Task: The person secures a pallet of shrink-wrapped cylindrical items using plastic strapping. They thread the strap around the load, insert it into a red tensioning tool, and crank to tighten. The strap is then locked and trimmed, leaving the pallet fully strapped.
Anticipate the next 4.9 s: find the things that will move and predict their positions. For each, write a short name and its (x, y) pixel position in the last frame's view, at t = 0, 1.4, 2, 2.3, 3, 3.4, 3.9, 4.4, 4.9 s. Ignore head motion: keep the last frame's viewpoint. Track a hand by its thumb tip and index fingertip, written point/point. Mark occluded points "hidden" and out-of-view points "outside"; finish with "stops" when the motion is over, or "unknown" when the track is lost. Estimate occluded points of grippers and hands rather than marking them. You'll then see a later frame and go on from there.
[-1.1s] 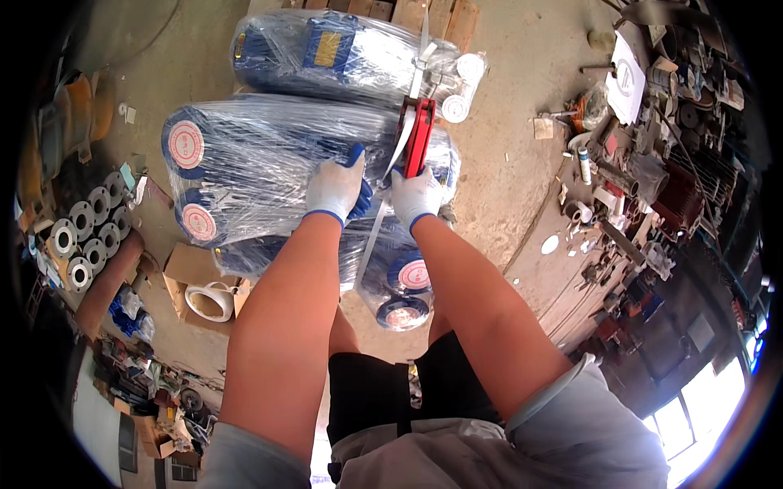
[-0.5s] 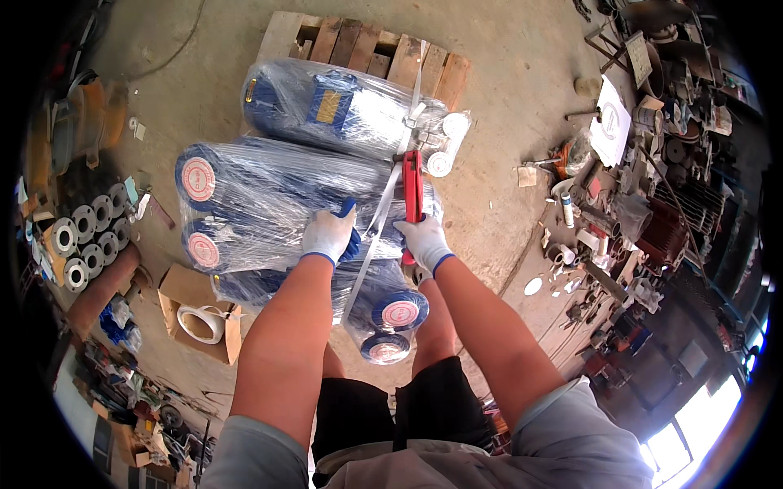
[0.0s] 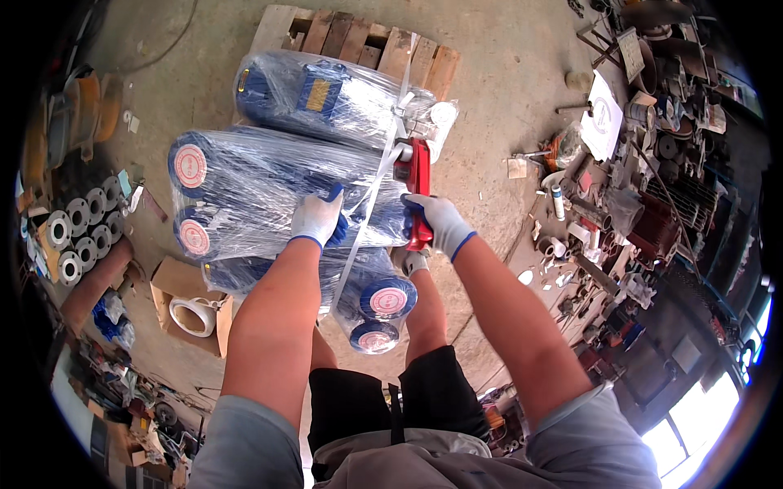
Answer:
red strap tensioning tool: (418, 186) (371, 314) (318, 374) (366, 328) (338, 252) stops
white plastic strapping band: (369, 205) (253, 345) (243, 404) (257, 396) (259, 395) (260, 414) (272, 402) (201, 373) (226, 411)
left hand: (343, 189)/(330, 215) (321, 335)/(328, 348) (257, 412)/(263, 433) (274, 419)/(279, 436) (282, 420)/(293, 437) (293, 427)/(308, 442) (311, 420)/(321, 425) (227, 381)/(238, 384) (247, 427)/(254, 426)
right hand: (408, 195)/(406, 202) (374, 332)/(380, 313) (372, 365)/(348, 338) (379, 348)/(379, 325) (378, 220)/(367, 225) (381, 200)/(371, 214) (406, 241)/(406, 233) outside unknown

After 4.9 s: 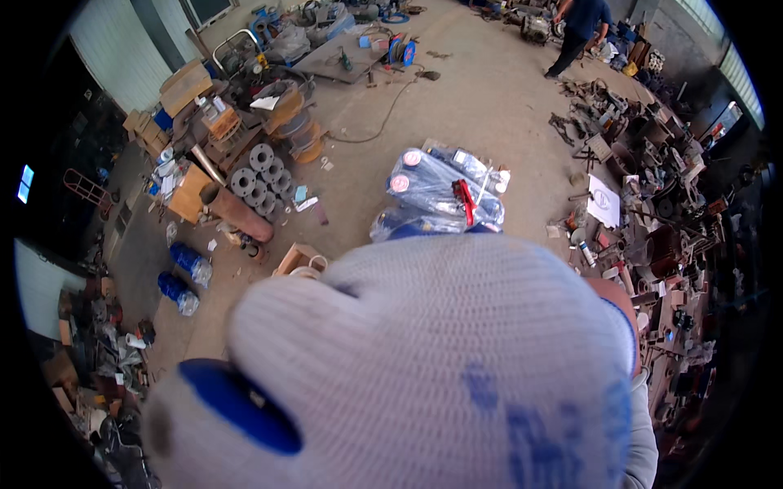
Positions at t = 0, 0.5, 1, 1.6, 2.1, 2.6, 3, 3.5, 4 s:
white plastic strapping band: (320, 315) (310, 368) (276, 386) (271, 372) (277, 373) (279, 379) (268, 382) (232, 359) (297, 362)
left hand: (332, 334)/(338, 340) (318, 383)/(324, 389) (276, 420)/(281, 424) (270, 401)/(275, 407) (278, 402)/(284, 408) (275, 410)/(280, 416) (266, 407)/(270, 414) (252, 386)/(267, 390) (308, 399)/(320, 386)
right hand: (353, 417)/(284, 400) outside (186, 480)/(172, 471) (178, 459)/(167, 449) (179, 459)/(171, 450) (181, 487)/(174, 478) outside/(169, 484) (271, 423)/(260, 394) (318, 406)/(325, 372)

